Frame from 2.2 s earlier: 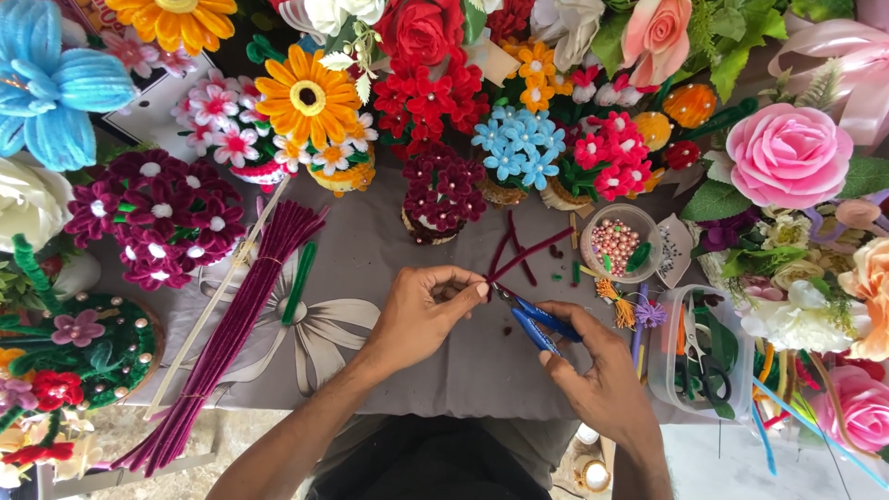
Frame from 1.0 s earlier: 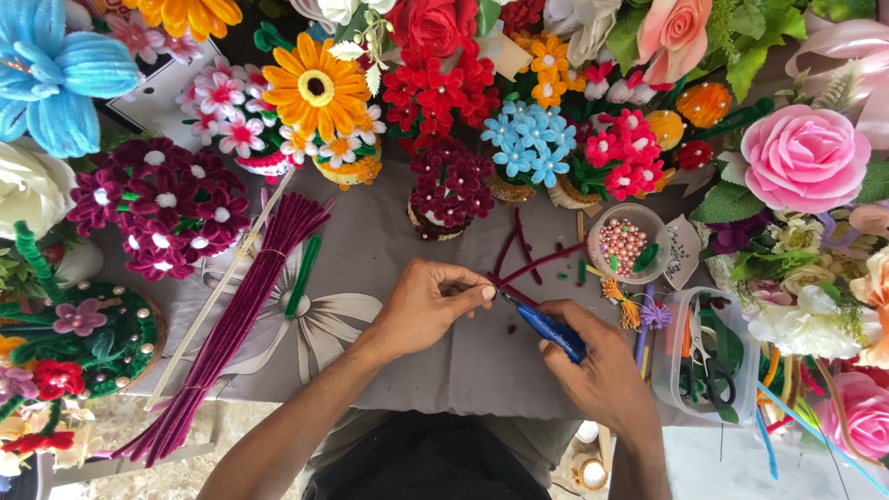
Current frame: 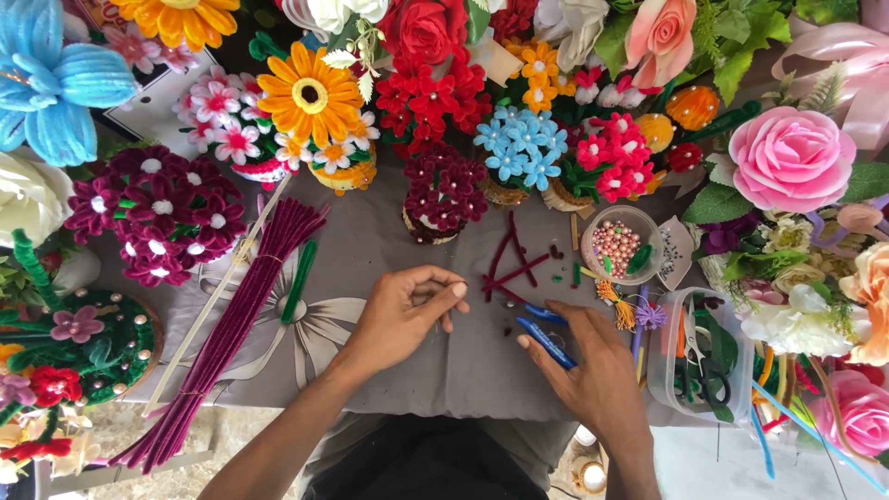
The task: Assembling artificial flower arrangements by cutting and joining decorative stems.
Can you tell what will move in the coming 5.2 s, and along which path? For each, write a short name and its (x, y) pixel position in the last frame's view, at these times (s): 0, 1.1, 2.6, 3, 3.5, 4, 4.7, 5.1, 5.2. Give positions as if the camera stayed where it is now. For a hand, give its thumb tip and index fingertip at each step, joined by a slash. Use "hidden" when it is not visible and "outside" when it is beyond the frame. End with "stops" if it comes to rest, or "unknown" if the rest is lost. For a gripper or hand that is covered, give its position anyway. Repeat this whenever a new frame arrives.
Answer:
maroon pipe cleaner piece: (438, 290) (454, 341) (482, 320) (485, 323) (486, 324) (484, 305) (480, 325) (496, 293) (493, 295)
left hand: (463, 289)/(468, 295) (440, 284)/(457, 278) (499, 266)/(512, 268) (503, 272)/(515, 267) (504, 274)/(516, 269) (503, 278)/(510, 272) (517, 299)/(522, 304) (512, 307)/(520, 284) (505, 301)/(517, 281)
right hand: (527, 344)/(549, 305) (472, 374)/(477, 369) (486, 305)/(485, 335) (494, 301)/(507, 337) (495, 301)/(506, 336) (531, 298)/(527, 283) (525, 301)/(520, 290) (537, 283)/(530, 284) (537, 282)/(530, 283)

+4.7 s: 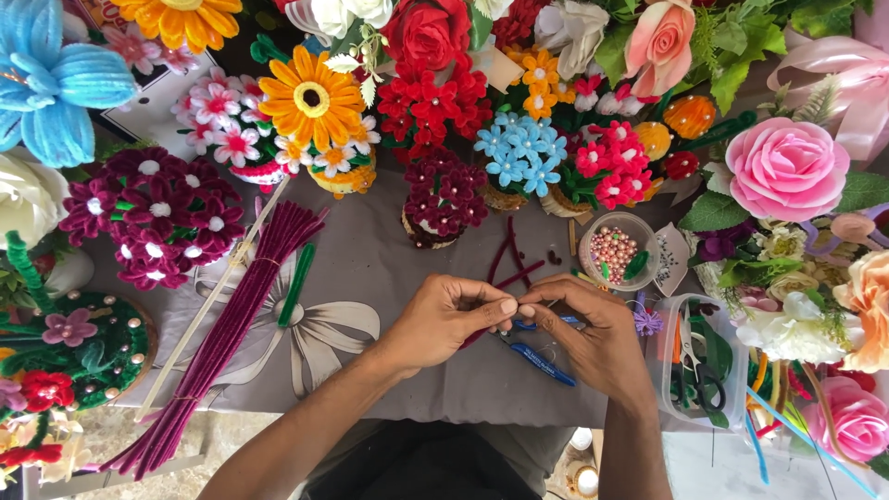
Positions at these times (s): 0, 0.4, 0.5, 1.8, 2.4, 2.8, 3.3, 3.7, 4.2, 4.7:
blue-handled wire cutters: (533, 344) (533, 344) (533, 344) (533, 344) (533, 344) (533, 344) (533, 344) (567, 340) (531, 328) (529, 332)
maroon pipe cleaner piece: (479, 331) (495, 299) (492, 300) (510, 290) (506, 297) (492, 297) (461, 328) (463, 294) stops
left hand: (517, 305)/(521, 310) (511, 314)/(519, 290) (504, 307)/(516, 287) (469, 315)/(484, 296) (464, 318)/(481, 305) (469, 297)/(477, 286) (471, 306)/(481, 297) (473, 297)/(485, 293) (498, 292)/(506, 276) (497, 289)/(506, 273)
right hand: (524, 308)/(519, 297) (536, 290)/(529, 290) (536, 288)/(529, 289) (546, 280)/(540, 279) (544, 286)/(538, 285) (541, 325)/(539, 321) (531, 368)/(553, 316) (560, 357)/(560, 317) (544, 331)/(506, 333) (546, 320)/(500, 344)

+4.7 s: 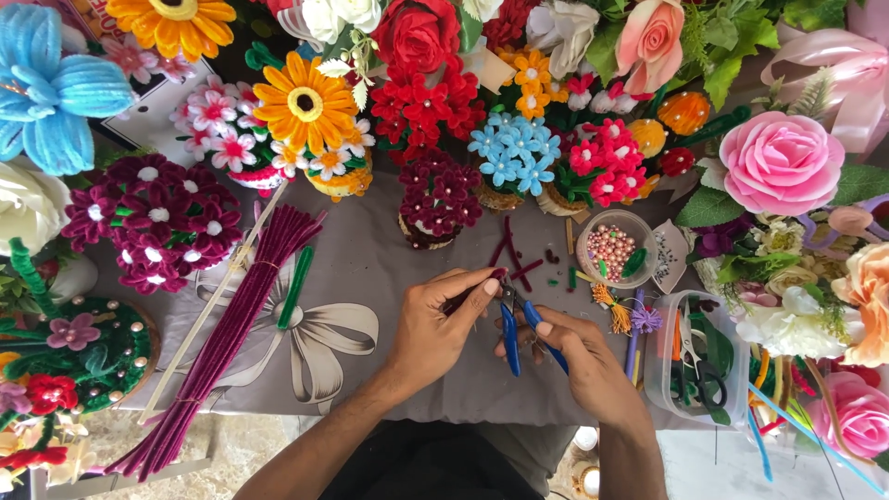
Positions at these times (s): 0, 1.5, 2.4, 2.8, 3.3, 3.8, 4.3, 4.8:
blue-handled wire cutters: (522, 326) (532, 342) (566, 315) (577, 308) stops
maroon pipe cleaner piece: (468, 292) (456, 287) stops
green pipe cleaner piece: (294, 287) (294, 287) (294, 287) (287, 270) (449, 315) (467, 312) (448, 328) (397, 276)
green pipe cleaner piece: (297, 287) (297, 287) (297, 287) (295, 268) (459, 312) (494, 335) (515, 334) (488, 313)
left hand: (493, 286)/(503, 271) (477, 281)/(480, 268) (319, 279)/(303, 264) (308, 277)/(309, 278) (457, 330)/(462, 323) (464, 327)/(468, 322) (476, 326)/(480, 315) (404, 290)/(408, 274)
right hand: (542, 316)/(497, 341) (539, 321)/(502, 348) (553, 326)/(601, 303) (549, 326)/(602, 303) (467, 324)/(469, 313) (487, 324)/(482, 322) (486, 327)/(486, 315) (493, 319)/(490, 315)

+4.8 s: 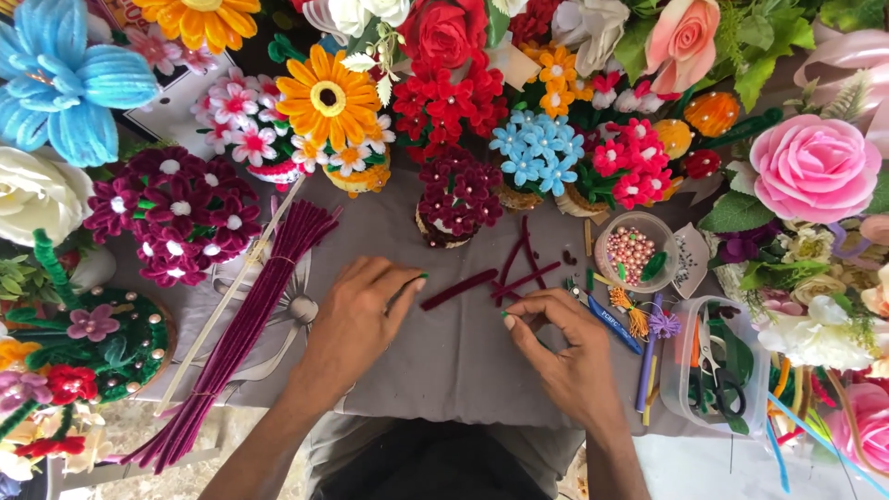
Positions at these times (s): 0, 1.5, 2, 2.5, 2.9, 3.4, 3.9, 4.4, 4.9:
maroon pipe cleaner piece: (460, 289) (469, 291) (489, 301) (462, 293) (453, 290) (445, 291) (438, 287) (431, 294) (438, 319)
maroon pipe cleaner piece: (460, 286) (466, 289) (447, 276) (438, 273) stops
green pipe cleaner piece: (420, 278) (370, 282) stops
green pipe cleaner piece: (506, 315) (501, 341) stops
left hand: (418, 289)/(423, 273) (450, 299)/(456, 293) (436, 282)/(441, 277) (483, 299)/(498, 298) (467, 290)/(485, 293) (456, 283)/(472, 288) (445, 281)/(461, 284) (417, 267)/(449, 267) (428, 282)/(461, 295)
right hand: (509, 320)/(506, 316) (493, 287)/(489, 288) (537, 301)/(534, 297) (515, 315)/(511, 307) (504, 317)/(502, 308) (489, 303)/(492, 305) (479, 313)/(479, 303) (473, 331)/(469, 315) (470, 336)/(466, 324)

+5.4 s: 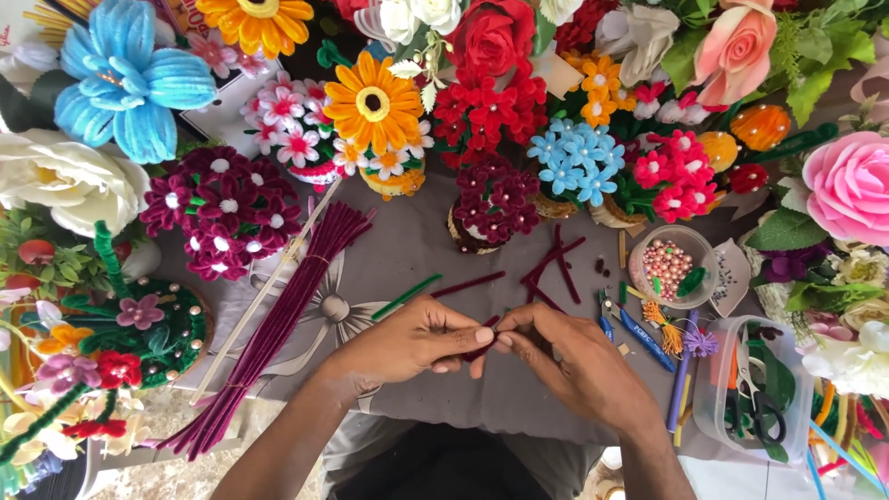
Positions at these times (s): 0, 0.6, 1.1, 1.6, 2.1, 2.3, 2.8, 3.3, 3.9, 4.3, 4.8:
maroon pipe cleaner piece: (479, 346) (500, 304) (509, 312) (515, 319) (517, 326) (521, 333) (522, 345) (514, 330) (498, 330) (493, 329) (502, 330)
maroon pipe cleaner piece: (467, 285) (467, 285) (467, 285) (467, 285) (467, 285) (467, 285) (467, 285) (467, 285) (467, 285) (472, 284) (498, 299)
left hand: (495, 335)/(481, 381) (502, 310)/(475, 350) (513, 322)/(487, 362) (514, 334)/(495, 370) (512, 340)/(529, 359) (513, 347)/(530, 371) (516, 360)/(533, 384) (514, 346)/(520, 336) (494, 340)/(494, 347) (469, 300)/(469, 280) (479, 308)/(482, 298)
right hand: (509, 345)/(497, 335) (520, 315)/(513, 300) (520, 316)/(510, 317) (519, 320)/(514, 326) (529, 329)/(517, 321) (529, 334)/(515, 322) (530, 347)/(520, 343) (536, 324)/(531, 326) (518, 328)/(511, 331) (510, 338)/(503, 316) (523, 308)/(523, 304)

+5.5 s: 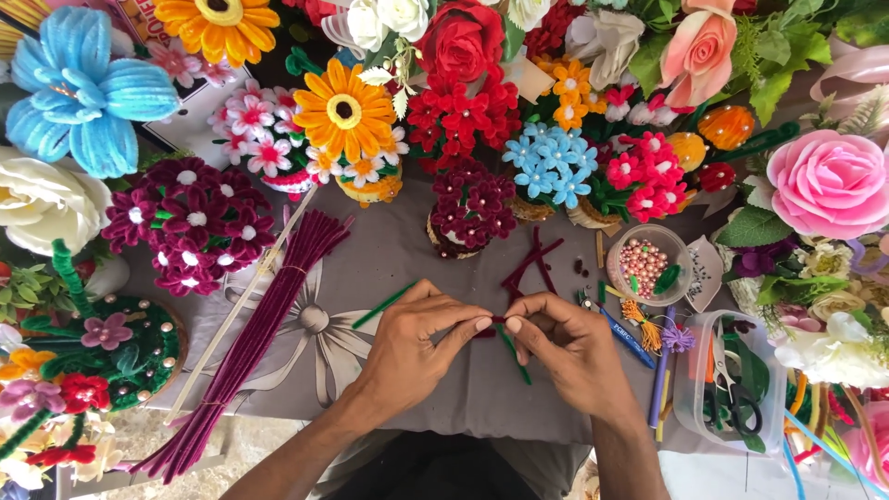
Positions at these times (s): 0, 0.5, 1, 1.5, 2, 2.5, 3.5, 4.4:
maroon pipe cleaner piece: (493, 319) (495, 319) (480, 298) (466, 324) (471, 346) (475, 347) (487, 335) (498, 338)
left hand: (486, 325)/(493, 314) (486, 325)/(492, 314) (454, 299)/(469, 281) (453, 288)/(473, 288) (481, 324)/(490, 329) (488, 335)/(498, 332) (493, 338)/(502, 340) (501, 337)/(509, 339)
right hand: (510, 322)/(503, 324) (507, 331)/(500, 316) (533, 318)/(527, 318) (516, 343)/(512, 333) (503, 340)/(498, 323) (503, 336)/(500, 322) (508, 335)/(497, 318) (511, 335)/(506, 332)

